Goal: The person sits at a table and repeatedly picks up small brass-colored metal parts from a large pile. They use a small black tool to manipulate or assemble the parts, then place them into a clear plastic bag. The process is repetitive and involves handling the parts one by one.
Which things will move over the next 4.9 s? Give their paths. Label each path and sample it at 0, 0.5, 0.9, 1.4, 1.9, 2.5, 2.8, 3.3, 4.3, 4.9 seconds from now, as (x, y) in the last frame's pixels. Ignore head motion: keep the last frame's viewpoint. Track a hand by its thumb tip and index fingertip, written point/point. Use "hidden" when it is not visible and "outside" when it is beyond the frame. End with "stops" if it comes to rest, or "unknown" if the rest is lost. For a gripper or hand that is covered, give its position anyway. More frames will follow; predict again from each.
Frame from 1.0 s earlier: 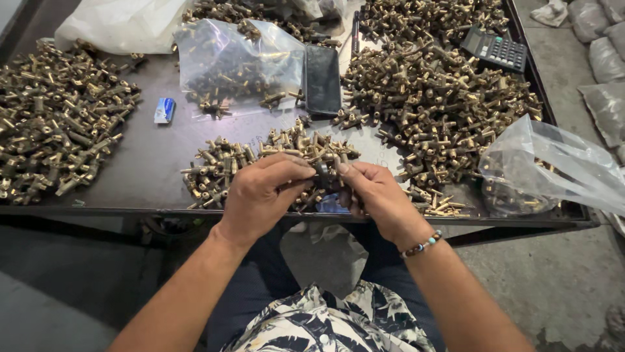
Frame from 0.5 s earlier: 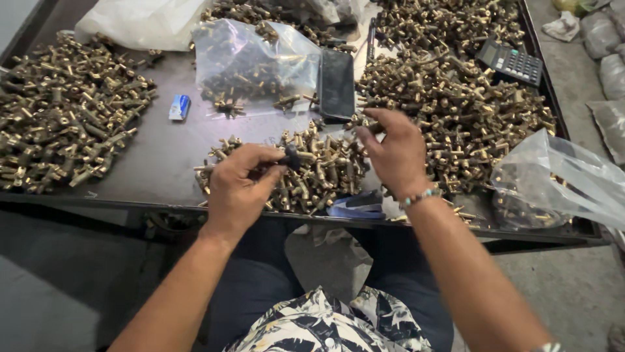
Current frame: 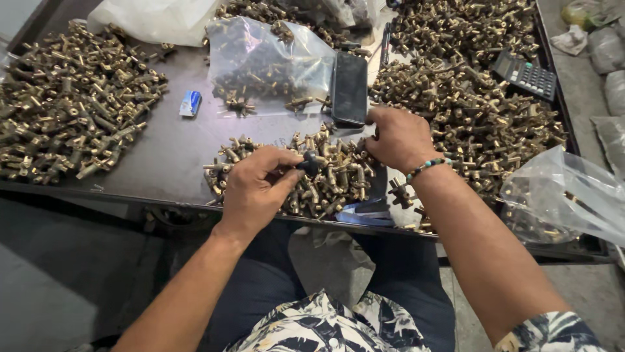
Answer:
small black round tool: (310, 162) (321, 163) (357, 178) (358, 187) (345, 195) (300, 157) (324, 176) (370, 225) (357, 187) (349, 193)
brass valve part: hidden (410, 133) (381, 180) (380, 190) (365, 198) (324, 182) hidden hidden hidden hidden
brass valve part: hidden hidden hidden hidden hidden hidden (391, 160) (398, 166) (375, 187) (366, 195)
left hand: (299, 174)/(298, 160) (311, 173)/(309, 160) (342, 187)/(347, 172) (340, 194)/(343, 179) (332, 201)/(336, 185) (291, 169)/(288, 155) (312, 186)/(313, 174) (357, 233)/(360, 222) (344, 191)/(349, 178) (338, 194)/(340, 186)
right hand: (369, 141)/(371, 128) (404, 141)/(408, 136) (386, 186)/(387, 175) (378, 199)/(383, 186) (364, 205)/(365, 194) (369, 174)/(379, 151) (390, 166)/(401, 160) (399, 175)/(404, 170) (381, 199)/(384, 188) (378, 204)/(380, 194)

